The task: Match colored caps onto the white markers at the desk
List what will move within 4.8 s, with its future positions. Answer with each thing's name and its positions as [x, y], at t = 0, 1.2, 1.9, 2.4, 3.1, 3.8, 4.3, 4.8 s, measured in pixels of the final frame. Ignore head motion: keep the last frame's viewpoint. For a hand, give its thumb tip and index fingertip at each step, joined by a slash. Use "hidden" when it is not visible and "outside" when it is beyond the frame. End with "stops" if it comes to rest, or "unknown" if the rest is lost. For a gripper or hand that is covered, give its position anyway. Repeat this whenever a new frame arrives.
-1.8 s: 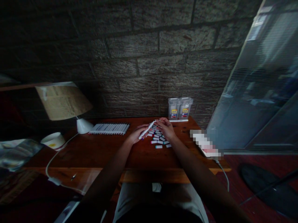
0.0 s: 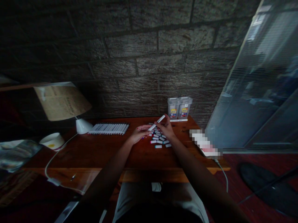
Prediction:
white marker with purple tip: [156, 123] [161, 125] [166, 126] stops
left hand: [152, 132]/[153, 126] [142, 121]/[143, 125] [138, 120]/[142, 125] stops
right hand: [155, 122]/[163, 115] [160, 121]/[164, 118] [166, 117]/[166, 117] [170, 114]/[167, 115] [167, 113]/[166, 118] [168, 113]/[165, 120] [174, 113]/[169, 124] [174, 113]/[169, 123]

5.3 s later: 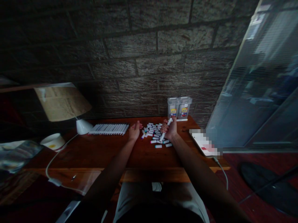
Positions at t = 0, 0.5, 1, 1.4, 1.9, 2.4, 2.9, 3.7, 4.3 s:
white marker with purple tip: [166, 129] [166, 129] [165, 124] [171, 122] [173, 124] stops
white marker with green tip: hidden hidden hidden hidden hidden hidden [126, 129] [131, 128] [133, 129]
white cap with green end: hidden hidden hidden [162, 125] [162, 122] [155, 119] stops
left hand: [138, 121]/[141, 125] [138, 121]/[141, 125] [138, 121]/[141, 125] [138, 121]/[141, 125] [138, 121]/[142, 125] [139, 121]/[142, 125] [139, 126]/[135, 124] [136, 129]/[136, 125] [136, 129]/[136, 127]
right hand: [172, 115]/[168, 123] [173, 116]/[170, 122] [173, 117]/[168, 120] [173, 118]/[173, 120] [174, 121]/[174, 120] [172, 120]/[173, 120] [169, 120]/[169, 120] [166, 120]/[166, 120] [154, 130]/[155, 130]

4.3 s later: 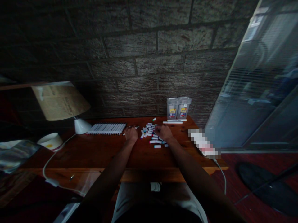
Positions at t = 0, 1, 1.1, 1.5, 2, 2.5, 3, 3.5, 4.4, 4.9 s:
white marker with green tip: [132, 129] [138, 123] [139, 123] [138, 123] [139, 121] [141, 125] [140, 126] [141, 125] [140, 123] [138, 121]
white marker cap: hidden hidden hidden hidden [156, 122] [156, 122] [155, 122] [154, 124] [149, 131] hidden
left hand: [135, 129]/[136, 127] [140, 124]/[141, 120] [141, 124]/[141, 120] [141, 123]/[140, 119] [140, 122]/[138, 118] [144, 125]/[144, 123] [144, 126]/[144, 125] [142, 125]/[144, 125] [140, 124]/[142, 120] [139, 122]/[139, 118]
right hand: [153, 130]/[155, 130] [150, 135]/[150, 135] [150, 134]/[150, 134] [150, 136]/[150, 135] [154, 124]/[153, 123] [153, 124]/[156, 121] [153, 123]/[155, 121] [151, 127]/[153, 125] [149, 134]/[150, 134] [153, 130]/[152, 130]

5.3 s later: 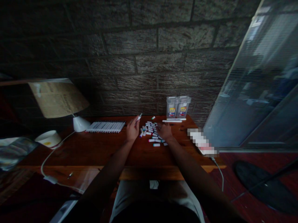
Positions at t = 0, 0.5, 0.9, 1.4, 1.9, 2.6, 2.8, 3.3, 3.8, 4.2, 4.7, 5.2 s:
white marker with green tip: [138, 119] [138, 119] [138, 119] [139, 120] [140, 120] [141, 124] [142, 124] stops
left hand: [139, 121]/[139, 116] [139, 121]/[139, 117] [139, 121]/[140, 117] [140, 122]/[141, 118] [140, 122]/[141, 118] [144, 125]/[145, 121] [144, 126]/[146, 122] stops
right hand: [157, 127]/[157, 125] [156, 127]/[156, 126] [152, 127]/[153, 124] [157, 127]/[155, 126] [157, 128]/[152, 125] [155, 121]/[157, 119] [156, 118]/[157, 118] [155, 119]/[156, 120] [152, 123]/[153, 121] [152, 123]/[152, 122] [153, 123]/[153, 121] [151, 125]/[150, 123]

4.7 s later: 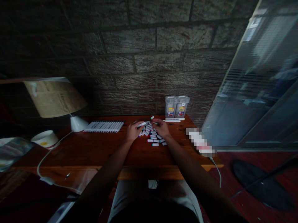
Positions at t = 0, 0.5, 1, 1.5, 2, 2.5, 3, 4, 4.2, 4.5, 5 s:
white marker with green tip: [142, 125] [142, 125] [142, 125] [143, 125] [144, 126] [144, 126] [145, 127] [144, 121] [144, 122] [147, 123] [150, 122]
left hand: [143, 126]/[145, 123] [144, 126]/[146, 124] [144, 126]/[146, 124] [144, 127]/[147, 125] [145, 127]/[147, 125] [146, 128]/[148, 126] [146, 128]/[149, 126] [140, 119]/[143, 128] [141, 119]/[143, 128] [146, 124]/[145, 131] [145, 123]/[146, 129]
right hand: [151, 123]/[152, 121] [149, 125]/[149, 123] [151, 123]/[150, 122] [149, 125]/[149, 124] [149, 126]/[148, 125] [149, 126]/[147, 126] [148, 125]/[147, 128] [147, 126]/[147, 124] [147, 126]/[146, 124] [147, 126]/[146, 127] [149, 123]/[148, 127]

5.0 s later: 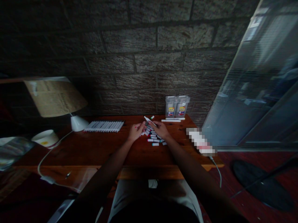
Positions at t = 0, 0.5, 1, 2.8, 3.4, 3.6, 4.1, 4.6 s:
white marker with green tip: [150, 121] [150, 122] [151, 121] [140, 120] [141, 122] [141, 123] stops
white cap with green end: [153, 117] [153, 117] [153, 117] hidden [160, 121] [157, 121] [154, 118] [151, 121]
left hand: [145, 122]/[146, 129] [145, 122]/[146, 129] [145, 122]/[146, 128] [142, 122]/[142, 121] [143, 124]/[143, 121] [144, 124]/[145, 123] stops

